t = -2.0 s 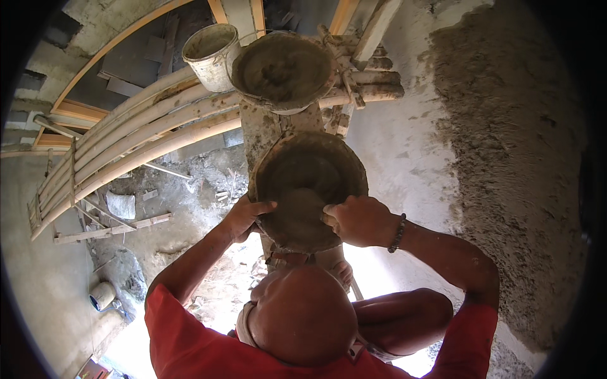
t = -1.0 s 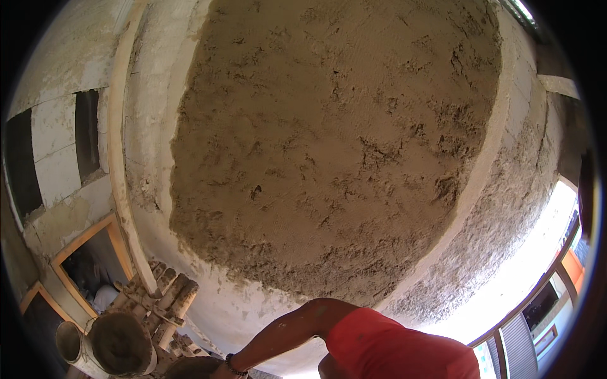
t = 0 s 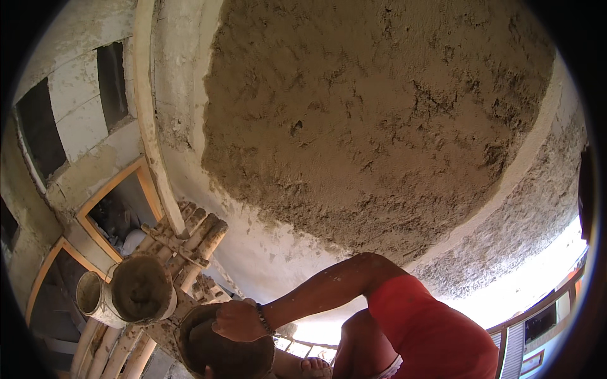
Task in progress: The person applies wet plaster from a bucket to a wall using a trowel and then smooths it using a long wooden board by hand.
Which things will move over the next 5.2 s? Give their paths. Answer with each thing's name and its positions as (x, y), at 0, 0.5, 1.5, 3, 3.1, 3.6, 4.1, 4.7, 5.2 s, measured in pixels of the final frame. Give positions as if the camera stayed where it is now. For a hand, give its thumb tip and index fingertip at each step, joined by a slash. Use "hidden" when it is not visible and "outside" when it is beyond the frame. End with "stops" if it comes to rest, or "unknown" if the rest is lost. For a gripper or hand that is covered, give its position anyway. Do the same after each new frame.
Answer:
dark plaster-coated bucket: (224, 345) (227, 340) (225, 336) (225, 342) (224, 339) (221, 330) (216, 317) stops
wooden-handled trowel: (203, 332) (232, 344) (214, 333) (210, 327) (215, 321) (224, 335) (212, 328) (222, 316) (213, 298)
left hand: (215, 369)/(213, 367) (221, 373)/(226, 374) (225, 373)/(229, 371) (223, 375)/(223, 368) (222, 371)/(221, 364) (221, 359)/(222, 358) (212, 344)/(210, 337) (214, 348)/(213, 349) (214, 347)/(216, 347)
right hand: (232, 335)/(231, 330) (258, 353)/(259, 350) (240, 329)/(241, 327) (240, 325)/(232, 322) (241, 321)/(236, 316) (246, 332)/(238, 328) (238, 325)/(232, 320) (247, 313)/(243, 309) (243, 298)/(231, 291)

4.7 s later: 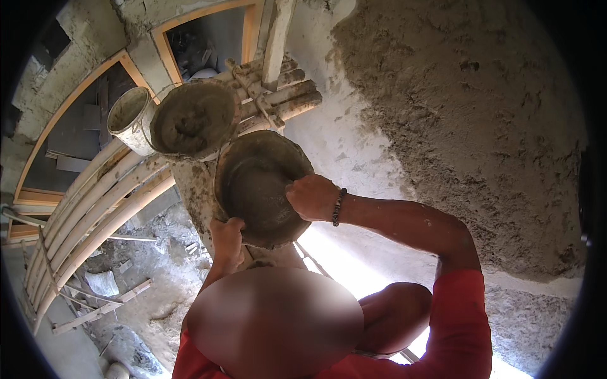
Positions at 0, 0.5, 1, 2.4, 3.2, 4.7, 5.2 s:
dark plaster-coated bucket: (264, 189) (263, 192) (267, 192) (265, 191) (275, 191) (278, 193) (271, 189)
wooden-handled trowel: (272, 189) (278, 165) (271, 209) (303, 181) (295, 182) (301, 183) (302, 185)
left hand: (240, 220)/(238, 221) (241, 220)/(244, 221) (244, 221)/(245, 209) (235, 224)/(238, 217) (251, 219)/(252, 209) (252, 218)/(250, 202) (241, 220)/(241, 212)
right hand: (301, 201)/(299, 195) (312, 185)/(304, 169) (298, 217)/(294, 207) (353, 206)/(353, 181) (330, 191)/(326, 182) (330, 196)/(325, 186) (343, 208)/(341, 184)

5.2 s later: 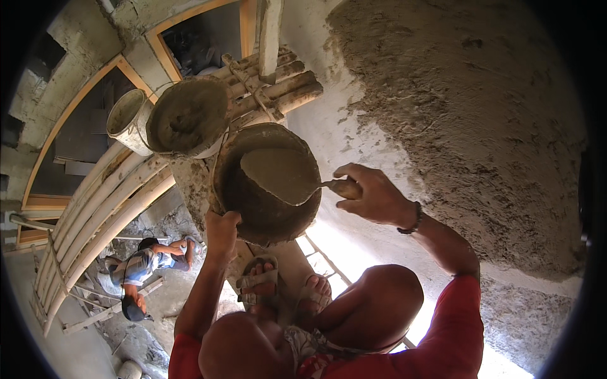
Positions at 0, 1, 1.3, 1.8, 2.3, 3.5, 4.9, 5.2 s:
dark plaster-coated bucket: (266, 184) (277, 183) (265, 182) (264, 168) (285, 150) (284, 128) (303, 121) (316, 123)
wooden-handled trowel: (296, 178) (290, 176) (276, 197) (340, 113) (336, 128) (386, 64) (374, 97) (327, 145)
left hand: (236, 217)/(235, 209) (247, 207)/(248, 196) (234, 209)/(236, 197) (232, 197)/(234, 189) (255, 171)/(258, 159) (262, 142)/(262, 124) (277, 136)/(276, 117) (291, 131)/(294, 114)
right hand: (340, 202)/(338, 176) (317, 196)/(310, 183) (311, 208)/(304, 191) (381, 129)/(379, 121) (383, 148)/(377, 133) (407, 89)/(412, 75) (414, 121)/(415, 101) (355, 164)/(351, 152)

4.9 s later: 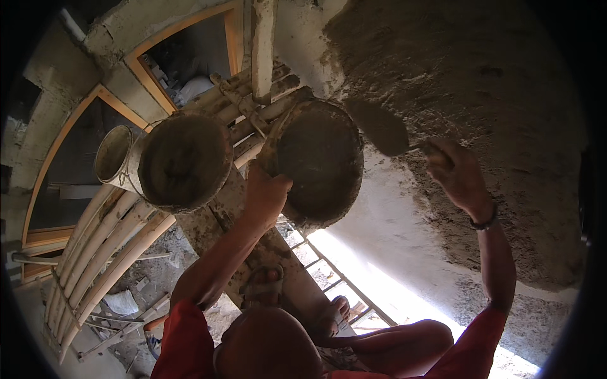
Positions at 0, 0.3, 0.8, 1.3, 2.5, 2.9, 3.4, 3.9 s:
dark plaster-coated bucket: (313, 163) (328, 168) (319, 163) (321, 168) (350, 167) (349, 164) (316, 143) (284, 131)
wooden-handled trowel: (389, 133) (337, 181) (352, 170) (433, 120) (543, 98) (384, 155) (319, 166) (325, 101)
left hand: (286, 183)/(283, 159) (303, 179)/(304, 157) (287, 182)/(286, 154) (295, 183)/(294, 155) (315, 184)/(314, 151) (319, 176)/(319, 144) (289, 162)/(288, 139) (257, 153)/(234, 130)
right hand: (431, 161)/(432, 138) (367, 200)/(363, 187) (405, 199)/(407, 173) (466, 168)/(471, 146) (553, 135)/(554, 118) (416, 179)/(411, 165) (344, 188)/(340, 169) (367, 118)/(362, 98)

